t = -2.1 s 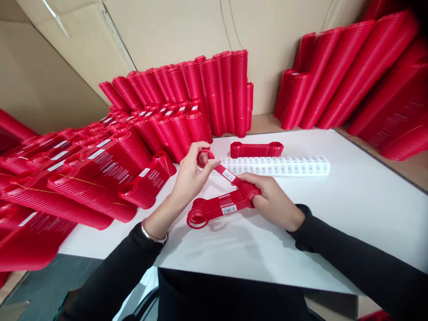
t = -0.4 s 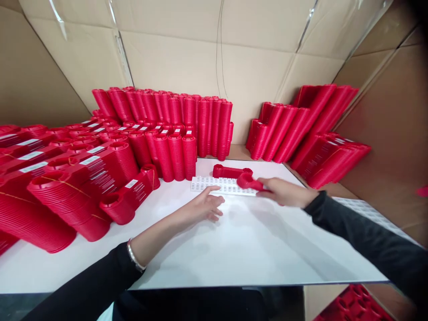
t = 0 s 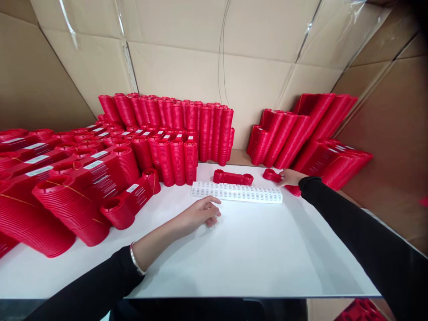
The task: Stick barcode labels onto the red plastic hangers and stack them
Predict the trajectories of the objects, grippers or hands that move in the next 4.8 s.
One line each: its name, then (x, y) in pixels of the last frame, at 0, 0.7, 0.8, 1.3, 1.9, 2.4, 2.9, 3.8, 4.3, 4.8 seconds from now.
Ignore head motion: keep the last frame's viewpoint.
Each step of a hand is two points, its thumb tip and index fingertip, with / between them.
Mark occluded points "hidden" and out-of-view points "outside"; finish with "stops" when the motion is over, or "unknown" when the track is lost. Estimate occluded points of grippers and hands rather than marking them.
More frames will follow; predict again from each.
bunch of red plastic hangers: (233, 176) (233, 176) (233, 176) (233, 170) (210, 190) (214, 200) (234, 181) (221, 191) (217, 193) (216, 193)
left hand: (220, 208)/(221, 205) (220, 212)/(223, 213) (220, 212)/(222, 213) (220, 213)/(223, 214) (205, 181)/(194, 166) (212, 178)/(210, 180) (201, 183)/(205, 173) (209, 197)/(208, 199) (220, 196)/(218, 200) (220, 195)/(218, 199)
right hand: (279, 186)/(281, 183) (269, 168)/(268, 168) (255, 167)/(253, 164) (234, 177)/(237, 177) (214, 198)/(217, 198) (226, 222)/(217, 220) (241, 203)/(234, 198) (232, 210)/(228, 209) (228, 210)/(226, 210) (227, 210)/(226, 210)

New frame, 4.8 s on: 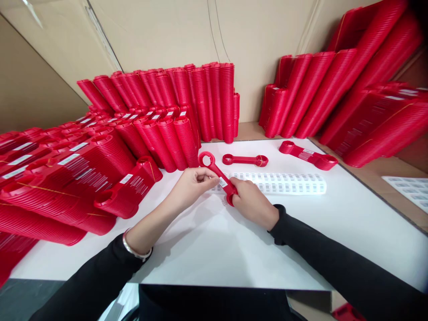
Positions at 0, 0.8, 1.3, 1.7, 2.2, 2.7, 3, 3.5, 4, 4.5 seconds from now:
bunch of red plastic hangers: (219, 176) (220, 175) (218, 176) (217, 179) (215, 182) (226, 177) (228, 177) (228, 176) (225, 179) (226, 179)
left hand: (221, 179)/(220, 184) (222, 179)/(221, 184) (223, 182)/(216, 178) (220, 174)/(209, 169) (195, 164)/(199, 152) (214, 181)/(215, 182) (213, 175)/(216, 174) (222, 175)/(220, 179) (227, 177)/(227, 183) (226, 180)/(224, 177)
right hand: (234, 194)/(232, 194) (234, 196)/(232, 196) (235, 200)/(231, 200) (234, 202)/(229, 203) (234, 202)/(229, 202) (247, 192)/(237, 188) (246, 191)/(238, 189) (245, 191)/(235, 187) (241, 193)/(231, 191) (239, 195)/(235, 195)

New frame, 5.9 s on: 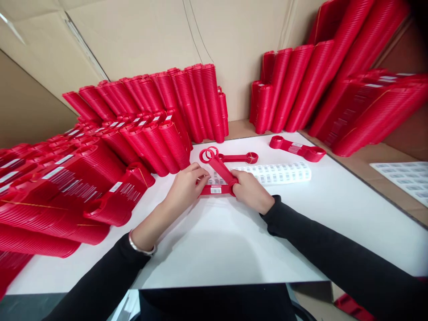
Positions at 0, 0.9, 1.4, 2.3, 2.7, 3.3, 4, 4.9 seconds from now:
white barcode label strip: (257, 174) (257, 174) (257, 174) (257, 174) (257, 173) (250, 165) stops
left hand: (209, 176)/(211, 180) (213, 175)/(215, 179) (214, 178)/(211, 165) (198, 172)/(202, 175) (215, 172)/(215, 173) (218, 173)/(214, 177) (215, 173)/(213, 177) (195, 161)/(196, 152)
right hand: (237, 187)/(228, 184) (230, 191)/(222, 190) (229, 194)/(223, 194) (237, 187)/(225, 185) (239, 184)/(231, 183) (236, 188)/(228, 186) (232, 190)/(226, 190) (236, 187)/(226, 185)

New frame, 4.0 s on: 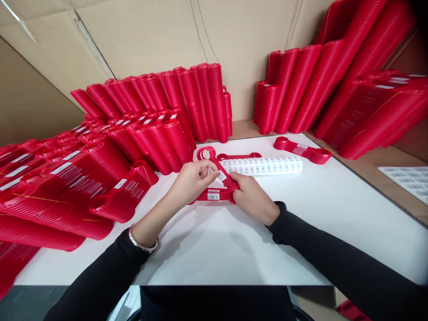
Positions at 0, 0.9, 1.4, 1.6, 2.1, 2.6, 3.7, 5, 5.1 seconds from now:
bunch of red plastic hangers: (220, 179) (219, 178) (229, 169) (230, 171) (225, 178) stops
white barcode label strip: (253, 166) (253, 166) (253, 166) (259, 168) (261, 176) (261, 170) (254, 169) stops
left hand: (219, 172)/(216, 177) (199, 161)/(200, 151) (216, 165)/(219, 161) (217, 169)/(220, 167) (216, 178)/(219, 175) (221, 176)/(221, 179) (224, 171)/(223, 172) (228, 173)/(220, 169) (230, 174)/(216, 170)
right hand: (236, 190)/(230, 190) (240, 188)/(229, 185) (247, 181)/(238, 179) (247, 182)/(237, 178) (243, 188)/(235, 186) (242, 189)/(232, 186) (239, 187)/(228, 184) (239, 192)/(233, 189) (240, 193)/(230, 190)

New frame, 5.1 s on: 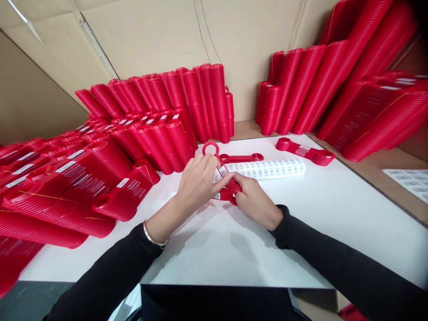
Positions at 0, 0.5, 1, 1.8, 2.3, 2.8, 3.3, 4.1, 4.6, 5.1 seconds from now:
bunch of red plastic hangers: (224, 180) (219, 181) (223, 175) (235, 171) (229, 175) (231, 174) (231, 173) (229, 172) (234, 169) (237, 170)
white barcode label strip: (255, 169) (255, 169) (255, 169) (271, 173) stops
left hand: (232, 175)/(218, 170) (217, 159)/(208, 145) (203, 162)/(203, 147) (228, 170)/(228, 174) (236, 164)/(235, 169) (235, 163)/(235, 168) (236, 162)/(234, 167) (228, 146)/(223, 133) (217, 158)/(226, 155) (230, 166)/(236, 165)
right hand: (242, 194)/(231, 190) (238, 194)/(229, 192) (245, 186)/(233, 181) (251, 180)/(240, 177) (249, 185)/(239, 180) (251, 184)/(241, 179) (251, 184)/(243, 180) (249, 188)/(243, 185) (256, 182)/(243, 175) (256, 180)/(244, 176)

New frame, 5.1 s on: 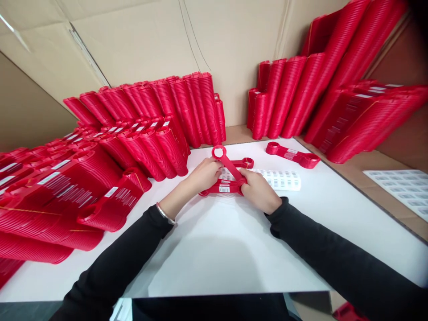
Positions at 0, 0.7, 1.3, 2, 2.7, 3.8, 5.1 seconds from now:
left hand: (220, 171)/(226, 170) (230, 166)/(230, 170) (234, 168)/(225, 166) (211, 149)/(213, 141) (209, 159)/(218, 151) (235, 165)/(236, 170) (241, 167)/(232, 154)
right hand: (246, 185)/(235, 181) (243, 186)/(230, 180) (245, 189)/(237, 185) (244, 187)/(230, 181) (249, 185)/(236, 179) (248, 186)/(237, 181) (251, 187)/(244, 181)

